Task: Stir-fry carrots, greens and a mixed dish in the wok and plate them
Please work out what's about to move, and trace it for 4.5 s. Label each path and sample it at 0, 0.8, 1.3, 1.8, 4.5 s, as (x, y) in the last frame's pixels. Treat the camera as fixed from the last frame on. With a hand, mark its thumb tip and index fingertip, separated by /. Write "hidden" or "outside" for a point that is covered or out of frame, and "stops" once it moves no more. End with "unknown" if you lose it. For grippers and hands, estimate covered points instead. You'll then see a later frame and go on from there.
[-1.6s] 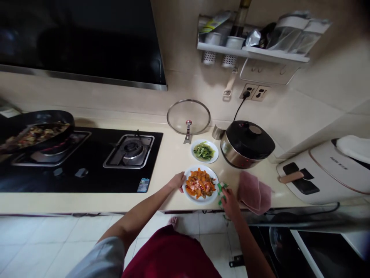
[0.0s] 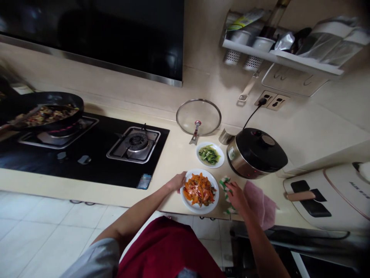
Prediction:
green and white striped cloth: (227, 193) (214, 201) (203, 204) (189, 214) (211, 166)
white plate of carrots: (199, 191) (198, 188) (191, 187) (189, 186) (177, 158)
white plate of greens: (210, 155) (210, 155) (210, 155) (210, 155) (202, 188)
left hand: (186, 179)/(188, 177) (184, 180)/(184, 180) (177, 189)/(178, 190) (173, 189)/(176, 188) (186, 183)/(187, 181)
right hand: (228, 192)/(222, 185) (220, 212)/(213, 200) (208, 215)/(201, 202) (196, 220)/(188, 206) (214, 170)/(210, 168)

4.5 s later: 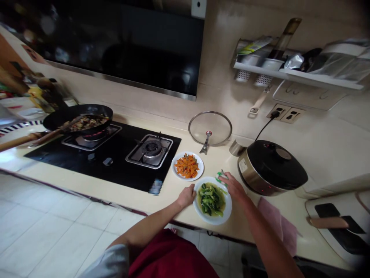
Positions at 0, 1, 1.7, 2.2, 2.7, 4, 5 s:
green and white striped cloth: (221, 177) (229, 201) (227, 214) (215, 212) (233, 217) (149, 215) (136, 190)
white plate of greens: (212, 200) (210, 203) (215, 197) (217, 189) (219, 170) stops
left hand: (195, 192)/(196, 190) (195, 190)/(198, 186) (204, 200)/(202, 200) (210, 203)/(212, 204) (216, 181)/(220, 184) (131, 206)/(131, 212) (92, 198)/(99, 202)
right hand: (224, 181)/(221, 179) (240, 210)/(227, 203) (236, 230)/(226, 214) (222, 223)/(214, 207) (237, 215)/(245, 207) (160, 208)/(153, 206) (135, 192)/(141, 184)

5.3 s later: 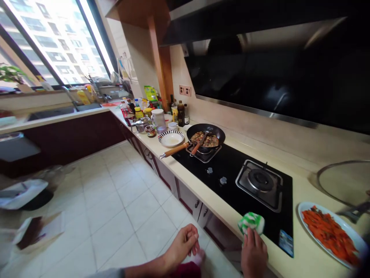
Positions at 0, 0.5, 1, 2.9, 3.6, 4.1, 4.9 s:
green and white striped cloth: (251, 224) (188, 178) (178, 157) (231, 154) stops
metal spatula with wooden handle: (198, 144) (198, 144) (198, 144) (198, 144) (198, 144) (198, 144) (205, 130)
left hand: (200, 233)/(196, 237) (148, 186)/(149, 194) (133, 170)/(134, 178) unknown
right hand: (246, 236)/(246, 228) (191, 174)/(195, 171) (175, 160)/(176, 159) (228, 157)/(230, 154) (236, 150)/(239, 147) (204, 147)/(205, 153) (211, 125)/(212, 122)

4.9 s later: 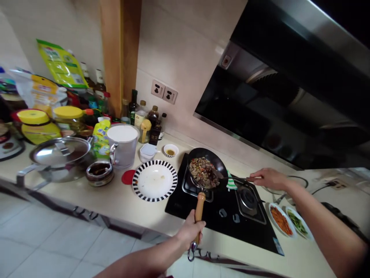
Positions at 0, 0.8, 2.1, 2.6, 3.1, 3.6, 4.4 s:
metal spatula with wooden handle: (234, 178) (226, 176) (220, 170) (228, 173) (237, 176) (231, 175) (232, 162)
right hand: (254, 181)/(252, 176) (244, 174)/(238, 175) (237, 172)/(232, 173) unknown

